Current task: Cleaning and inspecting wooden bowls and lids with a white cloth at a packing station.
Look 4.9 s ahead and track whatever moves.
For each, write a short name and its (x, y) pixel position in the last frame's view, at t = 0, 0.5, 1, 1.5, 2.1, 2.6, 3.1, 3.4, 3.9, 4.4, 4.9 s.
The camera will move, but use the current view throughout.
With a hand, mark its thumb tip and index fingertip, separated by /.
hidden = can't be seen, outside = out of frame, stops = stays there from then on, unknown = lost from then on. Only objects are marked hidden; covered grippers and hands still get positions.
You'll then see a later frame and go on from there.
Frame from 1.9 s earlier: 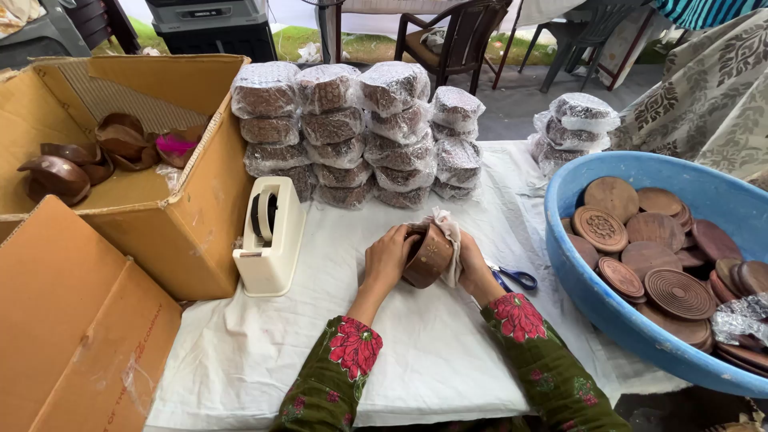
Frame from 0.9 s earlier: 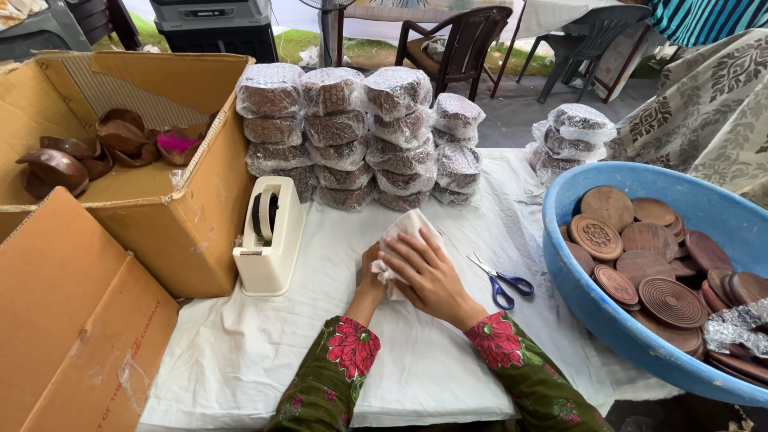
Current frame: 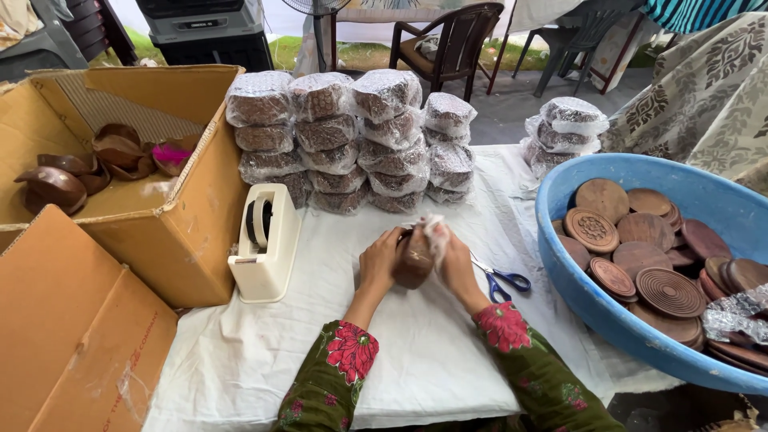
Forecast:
round wooden bowl: (414, 257) (414, 258) (414, 259) (421, 243) (429, 252) (418, 258) (431, 253) (425, 254) (423, 254) (433, 246) (437, 246)
white wiping cloth: (436, 239) (399, 242) (439, 245) (444, 254) (452, 223) (418, 240) (445, 231) (422, 242) (423, 239) (454, 228) (458, 225)
left hand: (403, 238)/(402, 233) (395, 252)/(387, 250) (408, 238)/(400, 234) (396, 221)/(390, 214) (393, 239)/(404, 232) (391, 227)/(395, 222) (444, 273)/(422, 216) (438, 278)/(402, 209) (440, 280)/(395, 208) (444, 282)/(410, 206) (446, 251)/(415, 204)
right hand: (440, 231)/(427, 230) (387, 276)/(377, 245) (440, 230)/(426, 227) (444, 225)/(420, 231) (451, 227)/(452, 216) (410, 251)/(413, 222) (446, 230)/(444, 218) (420, 251)/(413, 229) (417, 246)/(427, 217) (450, 224)/(446, 221) (459, 216)/(451, 225)

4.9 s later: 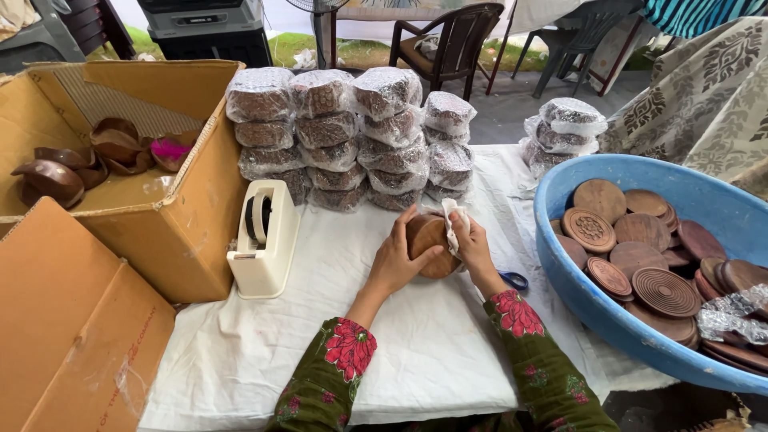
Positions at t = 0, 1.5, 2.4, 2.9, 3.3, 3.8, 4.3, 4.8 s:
round wooden bowl: (432, 246) (427, 247) (426, 249) (419, 247) (422, 242) (411, 243) (408, 231) (418, 242)
white wiping cloth: (454, 224) (455, 228) (457, 223) (449, 230) (468, 220) (417, 232) (436, 238) (439, 232)
left hand: (441, 251)/(410, 203) (432, 240)/(428, 219) (422, 230)/(432, 239) (413, 225)/(422, 233) (410, 224)/(420, 227) (396, 220)/(408, 219) (393, 215)/(404, 216) (410, 228)/(416, 230)
right hand: (454, 215)/(446, 224) (454, 215)/(445, 219) (460, 211)/(450, 216) (445, 222)/(441, 224) (467, 218)/(484, 201) (427, 254)/(409, 237) (445, 235)/(436, 239) (447, 220)/(432, 219)

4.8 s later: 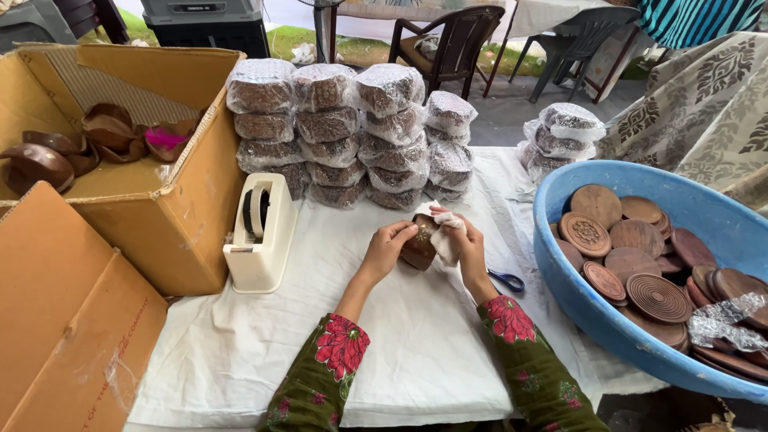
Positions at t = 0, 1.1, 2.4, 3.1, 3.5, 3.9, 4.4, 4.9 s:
round wooden bowl: (420, 242) (411, 247) (398, 232) (415, 242) (413, 248) (414, 243) (410, 234) (419, 250)
white wiping cloth: (443, 233) (423, 234) (399, 245) (409, 239) (435, 234) (446, 244) (451, 232) (426, 227)
left hand: (413, 228)/(418, 230) (405, 227)/(412, 221) (365, 221)/(379, 224) (396, 216)/(409, 223) (400, 216)/(412, 223) (394, 215)/(406, 221) (410, 226)/(391, 201) (435, 286)/(403, 222)
right hand: (451, 221)/(436, 219) (433, 255)/(416, 236) (412, 266)/(394, 248) (411, 268)/(403, 244) (443, 236)/(431, 218) (451, 228)/(443, 235) (457, 226)/(450, 228) (429, 245)/(424, 224)

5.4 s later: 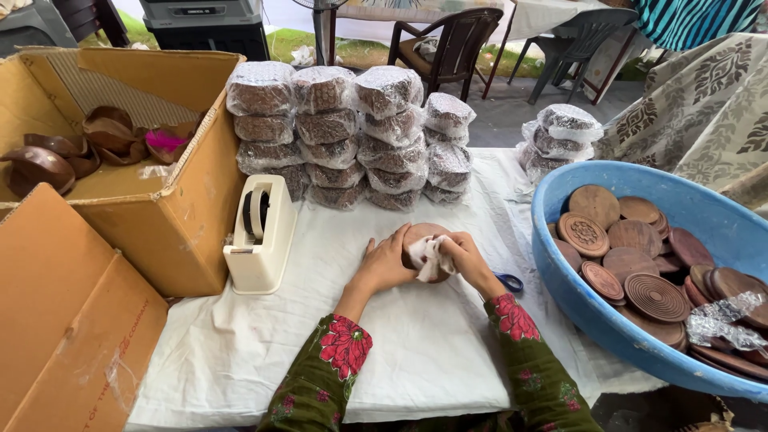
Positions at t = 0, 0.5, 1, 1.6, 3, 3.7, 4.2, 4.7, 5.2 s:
white wiping cloth: (430, 256) (429, 233) (434, 246) (427, 234) (444, 231) (457, 226) stops
left hand: (426, 277)/(403, 221) (436, 283)/(406, 223) (435, 282)/(405, 222) (434, 283)/(404, 222) (435, 281)/(405, 222) (440, 290)/(410, 218) (433, 277)/(416, 212) (435, 273)/(414, 207) (433, 246)/(421, 221)
right hand: (441, 242)/(435, 255) (435, 242)/(431, 224) (444, 234)/(434, 239) (435, 243)/(433, 228) (444, 229)/(445, 221) (454, 223)/(455, 217) (455, 221)/(457, 209) (447, 222)/(442, 221) (452, 219)/(445, 220)

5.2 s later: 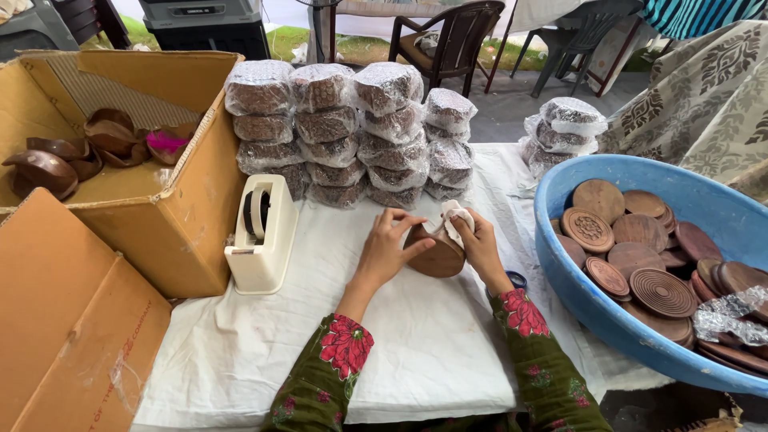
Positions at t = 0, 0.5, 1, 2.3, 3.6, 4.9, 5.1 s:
round wooden bowl: (434, 250) (425, 241) (411, 243) (426, 245) (411, 245) (411, 248) (413, 241)
white wiping cloth: (455, 221) (439, 219) (423, 222) (439, 227) (406, 240) (404, 232) (403, 255)
left hand: (434, 245)/(422, 220) (423, 232)/(411, 229) (398, 215)/(415, 220) (437, 242)/(434, 244) (382, 211)/(406, 219) (386, 217)/(405, 228) (385, 215)/(412, 235)
right hand: (453, 217)/(446, 218) (444, 229)/(439, 201) (419, 242)/(418, 205) (444, 224)/(436, 206) (397, 268)/(392, 225) (419, 256)/(397, 243) (419, 256)/(407, 261)

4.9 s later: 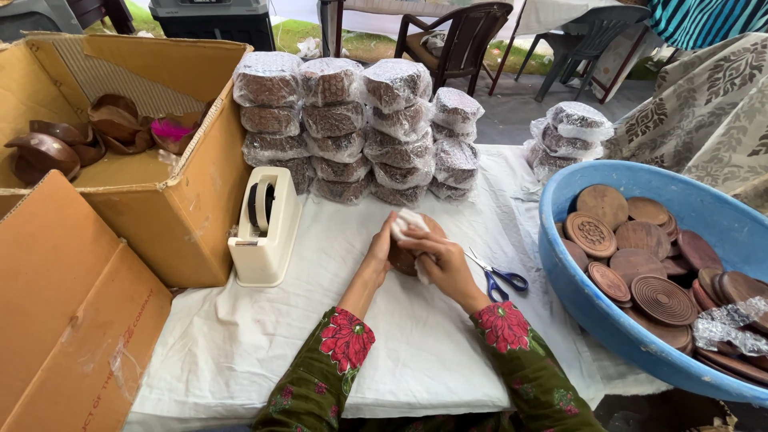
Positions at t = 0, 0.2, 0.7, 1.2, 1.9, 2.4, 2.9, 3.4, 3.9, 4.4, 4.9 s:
round wooden bowl: (414, 246) (417, 239) (416, 244) (416, 243) (417, 239) (417, 241) (410, 244) (415, 240) (417, 239) (428, 245) (433, 259)
white wiping cloth: (409, 230) (407, 253) (438, 239) (442, 233) (440, 234) (405, 230) (419, 219) (432, 227) (414, 230) (443, 241) (447, 248)
left hand: (391, 214)/(408, 227) (390, 212)/(415, 234) (398, 215)/(409, 226) (398, 215)/(408, 224) (401, 214)/(409, 219) (388, 211)/(415, 222) (383, 210)/(409, 219) (390, 210)/(406, 221) (389, 212)/(401, 216) (415, 220)/(415, 246) (426, 227)/(428, 249)
right hand: (423, 255)/(402, 241) (424, 254)/(412, 259) (453, 234)/(443, 240) (455, 231)/(445, 231) (454, 232)/(445, 230) (408, 259)/(394, 231) (415, 236)/(409, 208) (438, 237)/(430, 216) (405, 250)/(400, 219) (445, 224)/(439, 211) (456, 224)/(449, 225)

